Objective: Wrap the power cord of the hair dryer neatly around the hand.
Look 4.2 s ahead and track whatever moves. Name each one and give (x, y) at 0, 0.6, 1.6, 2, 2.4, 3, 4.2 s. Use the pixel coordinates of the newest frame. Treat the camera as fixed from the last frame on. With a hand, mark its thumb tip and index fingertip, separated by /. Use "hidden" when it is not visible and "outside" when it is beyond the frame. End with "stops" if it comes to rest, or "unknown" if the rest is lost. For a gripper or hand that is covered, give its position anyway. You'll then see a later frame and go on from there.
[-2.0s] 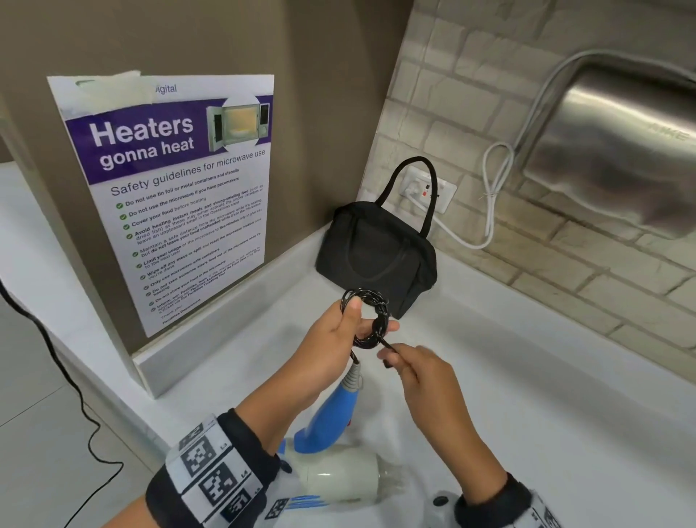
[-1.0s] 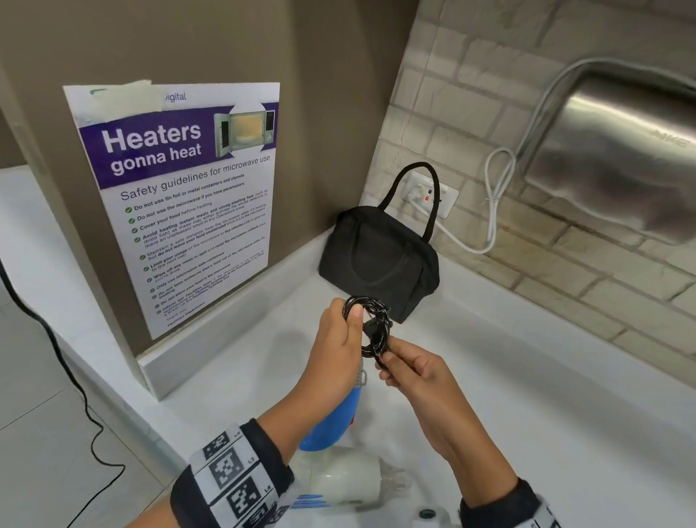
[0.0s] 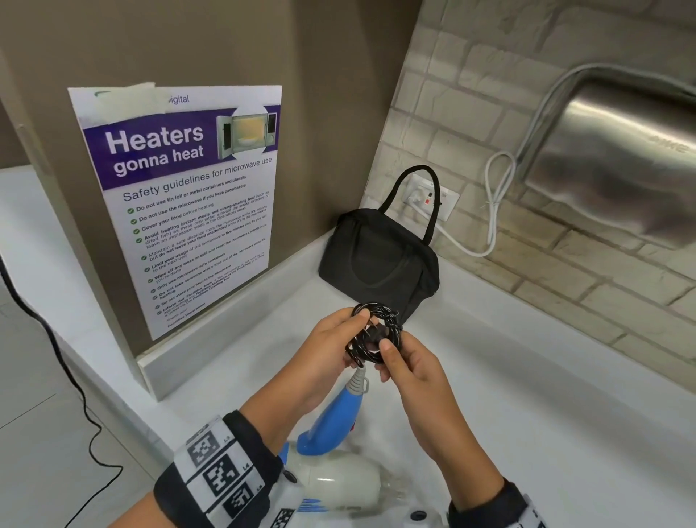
white and blue hair dryer: (329, 472) (329, 472) (333, 471) (333, 472) (332, 467) (335, 464) (415, 475)
coiled black power cord: (374, 332) (373, 331) (378, 326) (382, 327) (379, 333) (384, 344) (439, 382)
left hand: (365, 312)/(381, 315) (364, 315)/(383, 317) (383, 326)/(380, 308) (365, 305)/(358, 314) (344, 288)/(344, 303) (358, 306)/(360, 312) (404, 424)/(394, 419)
right hand: (384, 340)/(369, 337) (383, 334)/(374, 317) (385, 337)/(388, 318) (389, 330)/(380, 324) (385, 342)/(382, 343) (396, 336)/(386, 321) (444, 394)/(444, 388)

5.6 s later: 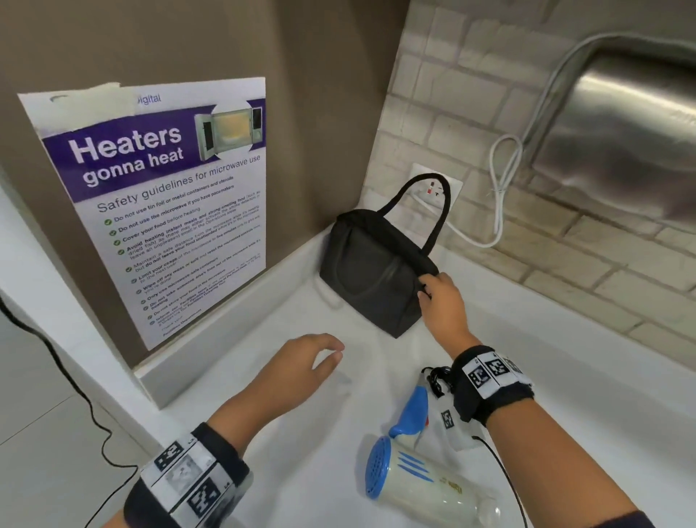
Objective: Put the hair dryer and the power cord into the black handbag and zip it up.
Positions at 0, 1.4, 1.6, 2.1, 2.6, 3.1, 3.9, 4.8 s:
black handbag: (376, 270) (311, 356) (312, 354) (310, 358) (307, 364) (316, 336) (325, 359) (323, 368)
left hand: (339, 351)/(344, 342) (272, 315)/(262, 339) (266, 314)/(251, 333) (281, 311)/(262, 346) (300, 301)/(287, 339) (302, 289)/(293, 316) (271, 274)/(260, 281) (443, 395)/(445, 390)
right hand: (424, 291)/(419, 281) (395, 299)/(385, 297) (401, 294)/(399, 290) (385, 290)/(378, 287) (301, 321)/(300, 317) (288, 417)/(265, 416) (381, 374)/(379, 368) (470, 379)/(460, 370)

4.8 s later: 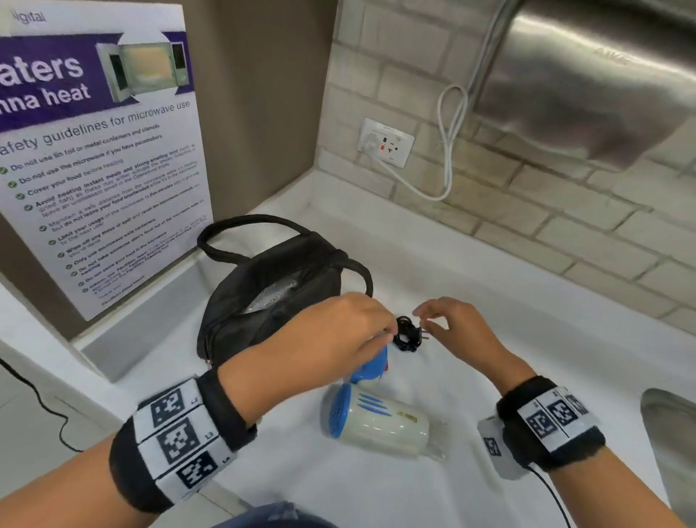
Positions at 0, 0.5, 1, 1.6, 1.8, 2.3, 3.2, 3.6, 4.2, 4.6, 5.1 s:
white and blue hair dryer: (381, 416) (389, 426) (379, 354) (359, 302) (350, 279) (270, 273) (268, 331) (272, 321) (257, 301) (246, 287) hidden
coiled black power cord: (407, 334) (402, 335) (401, 304) (372, 265) (361, 250) (329, 208) hidden hidden hidden hidden hidden
black handbag: (272, 305) (272, 305) (272, 305) (272, 305) (272, 305) (272, 305) (267, 325) (268, 328) (253, 319) (251, 308) (262, 303)
left hand: (392, 332)/(395, 329) (355, 444)/(391, 396) (377, 386)/(389, 327) (353, 317)/(372, 286) (336, 288)/(359, 263) (254, 276)/(248, 266) (257, 273)/(253, 258) (245, 320)/(267, 262) (250, 269)/(250, 271) (220, 308)/(209, 330) (229, 343)/(226, 350)
right hand: (424, 324)/(414, 316) (410, 358)/(404, 339) (414, 327)/(415, 301) (381, 323)/(363, 318) (371, 339)/(358, 300) (339, 239)/(331, 238) (302, 339)/(282, 328) (283, 291)/(300, 316) (278, 259)/(288, 253) (281, 245)/(283, 242) (228, 285)/(232, 264)

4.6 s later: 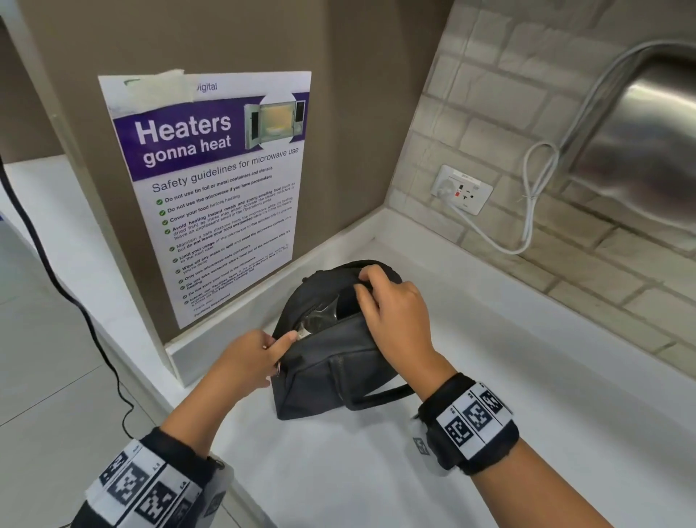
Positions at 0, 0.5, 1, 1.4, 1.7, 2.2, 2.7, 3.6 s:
black handbag: (335, 348) (348, 346) (352, 347) (355, 347) (362, 348) (360, 349) (354, 346) hidden
left hand: (293, 335)/(280, 356) (294, 370)/(292, 377) (292, 369)/(296, 371) (301, 334)/(293, 324) (307, 336)/(310, 326) (310, 347)/(311, 339) (295, 345)/(293, 337) unknown
right hand: (359, 285)/(360, 282) (311, 320)/(316, 299) (299, 333)/(304, 313) (298, 344)/(307, 328) (313, 335)/(316, 338) (344, 315)/(348, 324) (425, 303)/(422, 310) unknown

